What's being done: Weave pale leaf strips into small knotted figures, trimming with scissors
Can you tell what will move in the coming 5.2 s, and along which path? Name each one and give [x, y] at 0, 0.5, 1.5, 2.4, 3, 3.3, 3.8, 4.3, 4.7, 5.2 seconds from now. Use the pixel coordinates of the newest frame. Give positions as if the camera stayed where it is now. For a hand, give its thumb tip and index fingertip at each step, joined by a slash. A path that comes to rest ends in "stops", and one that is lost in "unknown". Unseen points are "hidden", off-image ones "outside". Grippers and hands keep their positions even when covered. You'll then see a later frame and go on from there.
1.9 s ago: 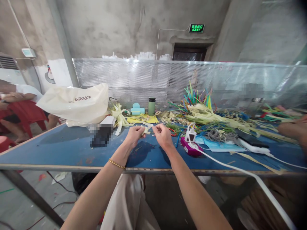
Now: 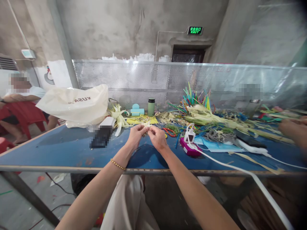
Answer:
pale woven leaf-strip figure: [146, 128] [145, 128] [149, 127] [151, 130] [150, 133] [152, 134] [150, 133] [151, 134] [150, 135] [143, 127]
left hand: [150, 128]/[147, 131] [149, 127]/[146, 130] [150, 129]/[146, 132] [153, 132]/[148, 136] [153, 133]/[150, 136] [154, 135]/[152, 137] [153, 132]/[150, 137] [155, 136]/[151, 141] [153, 135]/[153, 141] [144, 126]/[143, 124]
right hand: [149, 130]/[150, 135] [148, 131]/[150, 136] [154, 127]/[154, 131] [154, 126]/[156, 132] [152, 130]/[151, 133] [154, 128]/[154, 131] [151, 129]/[152, 132] [152, 130]/[153, 133] [149, 129]/[149, 132] [148, 130]/[147, 133]

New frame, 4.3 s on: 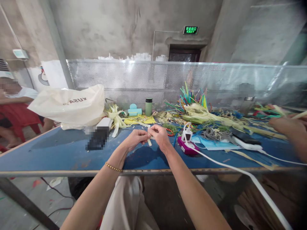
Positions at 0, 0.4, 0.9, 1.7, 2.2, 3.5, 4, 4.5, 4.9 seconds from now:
pale woven leaf-strip figure: [148, 134] [148, 135] [140, 127] [142, 126] [144, 126] [148, 131] stops
left hand: [152, 136]/[148, 141] [151, 135]/[150, 141] [142, 127]/[141, 125] [145, 129]/[144, 128] [145, 128]/[145, 125] [150, 131]/[150, 134] [151, 134]/[150, 138] [151, 135]/[151, 137] [149, 131]/[147, 135]

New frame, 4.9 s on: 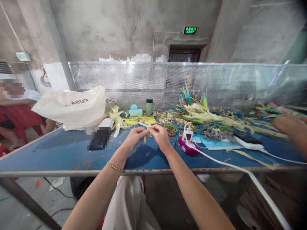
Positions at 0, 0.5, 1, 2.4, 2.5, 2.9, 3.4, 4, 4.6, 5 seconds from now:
pale woven leaf-strip figure: [147, 131] [147, 132] [145, 129] [147, 131] [146, 131] [147, 133] [149, 136] [142, 126] stops
left hand: [150, 131]/[147, 136] [150, 134]/[148, 136] [149, 131]/[147, 133] [150, 134]/[148, 133] [151, 137]/[149, 133] [150, 135]/[150, 135] [152, 139]/[151, 140] [144, 127]/[143, 126] [145, 128]/[144, 126] [146, 128]/[147, 126]
right hand: [149, 129]/[149, 132] [150, 128]/[149, 132] [148, 129]/[150, 133] [149, 128]/[149, 132] [147, 131]/[148, 134] [149, 129]/[149, 132] [149, 130]/[150, 133] [154, 125]/[153, 129] [143, 134]/[145, 138] [146, 131]/[147, 136]

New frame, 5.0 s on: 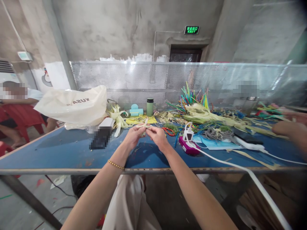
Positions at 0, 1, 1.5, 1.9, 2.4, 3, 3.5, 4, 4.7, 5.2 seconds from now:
pale woven leaf-strip figure: [145, 127] [146, 129] [146, 126] [146, 126] [144, 126] [147, 126] [147, 127] [148, 129] [148, 131] [149, 134]
left hand: [147, 128]/[148, 126] [149, 132]/[150, 134] [148, 129]/[150, 128] [149, 129]/[149, 129] [147, 127]/[146, 131] [148, 129]/[149, 131] [151, 129]/[149, 132] [152, 131]/[150, 134] [150, 131]/[151, 133] [152, 133]/[148, 135]
right hand: [147, 130]/[147, 135] [157, 125]/[159, 129] [149, 128]/[151, 133] [147, 129]/[149, 134] [146, 131]/[148, 135] [150, 126]/[151, 129] [150, 127]/[151, 131] [152, 127]/[153, 131] [150, 128]/[150, 130] [150, 127]/[152, 132]

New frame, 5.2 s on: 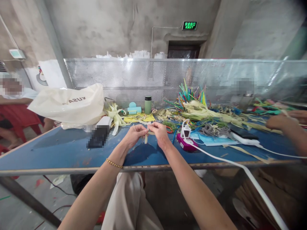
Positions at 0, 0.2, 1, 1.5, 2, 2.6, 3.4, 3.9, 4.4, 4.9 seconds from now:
pale woven leaf-strip figure: [147, 132] [148, 133] [147, 133] [148, 134] [147, 131] [142, 123] [141, 124] [142, 125] [143, 128] [144, 129]
left hand: [150, 131]/[146, 133] [150, 133]/[146, 134] [151, 132]/[147, 135] [152, 135]/[148, 137] [148, 129]/[149, 131] [143, 126]/[143, 124] [145, 127]/[142, 132] [145, 127]/[144, 129] [147, 129]/[144, 132] [147, 129]/[145, 132]

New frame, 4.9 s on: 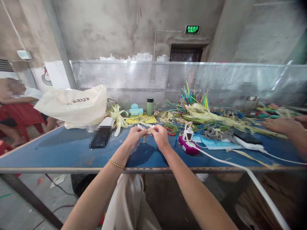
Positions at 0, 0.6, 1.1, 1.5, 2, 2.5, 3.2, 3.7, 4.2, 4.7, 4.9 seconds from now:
pale woven leaf-strip figure: [146, 130] [148, 132] [147, 133] [147, 135] [148, 133] [147, 133] [148, 130] [146, 129] [145, 126] [148, 123] [149, 122]
left hand: [149, 131]/[147, 134] [150, 133]/[148, 133] [151, 133]/[148, 133] [152, 135]/[149, 136] [149, 128]/[150, 133] [152, 133]/[147, 136] [150, 131]/[150, 131] [153, 135]/[151, 125] [148, 129]/[145, 131] [152, 123]/[151, 127] [151, 118]/[149, 123]
right hand: [151, 128]/[152, 132] [150, 127]/[151, 129] [149, 129]/[151, 132] [150, 130]/[152, 133] [150, 128]/[153, 132] [149, 129]/[152, 132] [151, 127]/[152, 131] [147, 130]/[150, 133] [145, 118]/[146, 121] [147, 118]/[148, 121] [153, 116]/[153, 117]

